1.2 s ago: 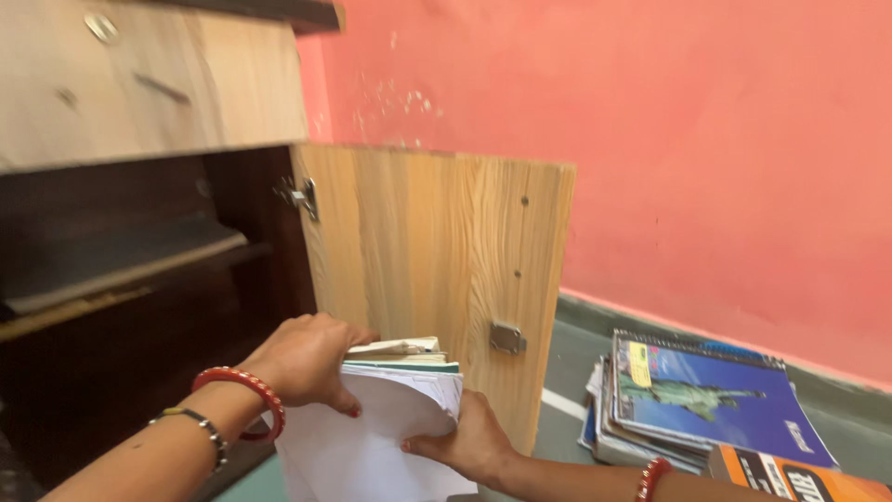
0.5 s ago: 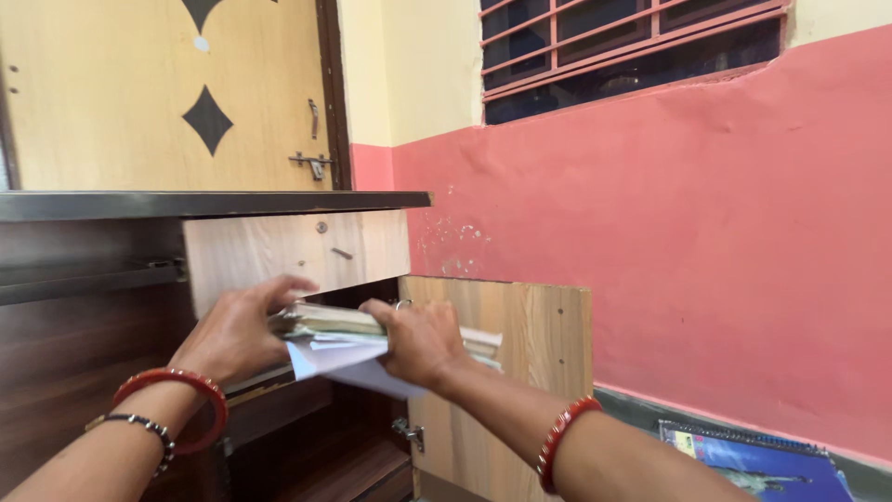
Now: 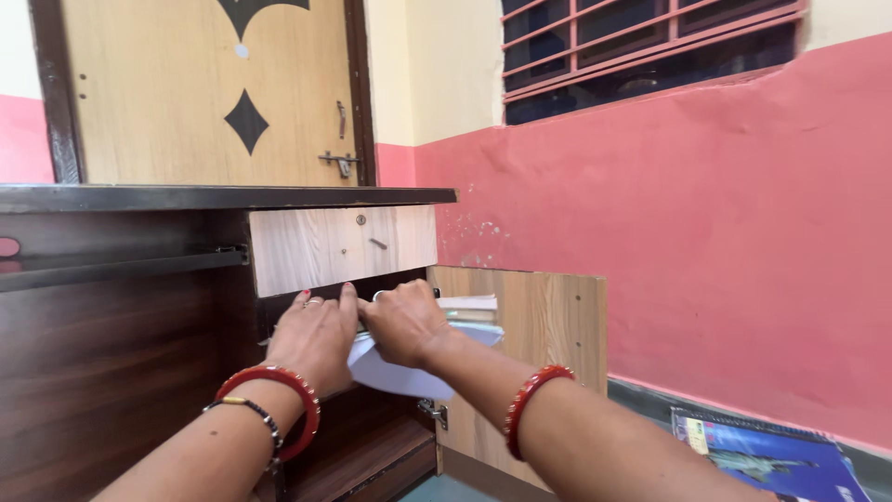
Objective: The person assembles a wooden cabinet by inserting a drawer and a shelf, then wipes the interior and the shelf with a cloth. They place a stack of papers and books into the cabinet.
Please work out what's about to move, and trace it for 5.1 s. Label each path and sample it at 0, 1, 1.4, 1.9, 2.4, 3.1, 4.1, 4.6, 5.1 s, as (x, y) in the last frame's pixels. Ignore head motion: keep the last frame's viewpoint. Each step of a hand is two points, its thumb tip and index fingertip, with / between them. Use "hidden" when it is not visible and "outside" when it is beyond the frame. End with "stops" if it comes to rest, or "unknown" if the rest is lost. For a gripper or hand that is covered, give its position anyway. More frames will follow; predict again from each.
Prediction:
stack of books and papers: (411, 342) (369, 352) (357, 380) (338, 378) (336, 386) (338, 375) (305, 363) (307, 361) (298, 350)
left hand: (331, 359)/(344, 280) (313, 292)/(328, 329) (326, 328)/(331, 333) (323, 330)/(309, 321) (317, 331)/(311, 319) (293, 342)/(299, 346) (283, 361)/(288, 356) (299, 370)/(295, 361) (307, 355)/(312, 357)
right hand: (384, 329)/(357, 305) (395, 318)/(368, 306) (375, 342)/(364, 322) (407, 310)/(397, 322) (417, 347)/(392, 382) (401, 337)/(393, 349) (390, 306)/(374, 323) (361, 354)/(363, 351) (357, 339)/(363, 333)

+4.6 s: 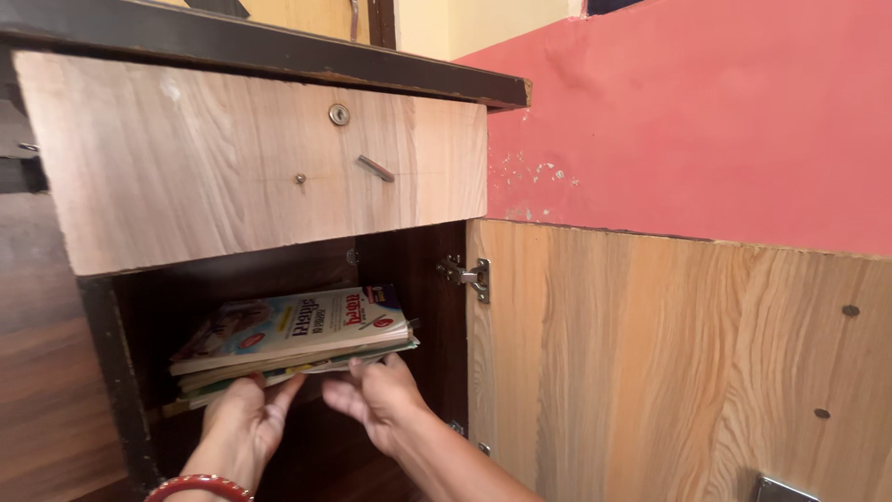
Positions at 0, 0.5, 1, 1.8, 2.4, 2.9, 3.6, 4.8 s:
stack of books and papers: (293, 339) (281, 324) (292, 325) (300, 307) stops
left hand: (257, 380)/(254, 363) (270, 356)/(282, 357) (288, 352)/(300, 345) (356, 393)/(359, 376) outside outside outside outside
right hand: (357, 362)/(361, 354) (351, 334)/(362, 322) (331, 359)/(337, 322) (387, 448)/(373, 403) outside outside outside outside

